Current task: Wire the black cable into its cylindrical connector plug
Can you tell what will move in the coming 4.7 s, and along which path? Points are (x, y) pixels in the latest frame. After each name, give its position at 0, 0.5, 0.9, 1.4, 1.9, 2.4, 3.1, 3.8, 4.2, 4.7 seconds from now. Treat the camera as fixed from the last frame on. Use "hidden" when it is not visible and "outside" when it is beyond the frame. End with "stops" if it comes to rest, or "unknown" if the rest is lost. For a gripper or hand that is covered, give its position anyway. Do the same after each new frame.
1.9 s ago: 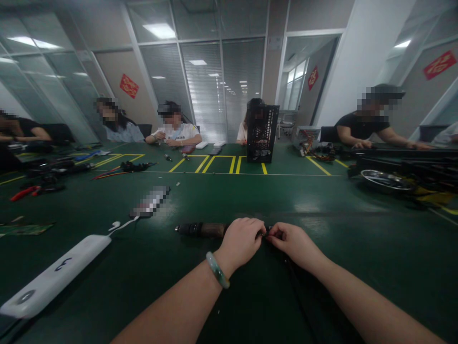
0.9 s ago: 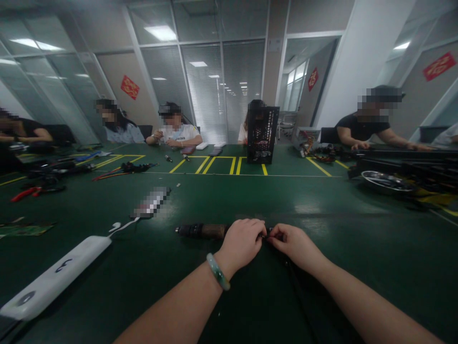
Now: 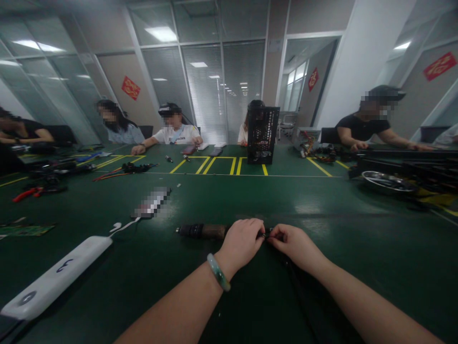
black cable: (293, 272) (293, 272) (293, 273) (294, 276) (295, 283) (295, 281) (294, 277) stops

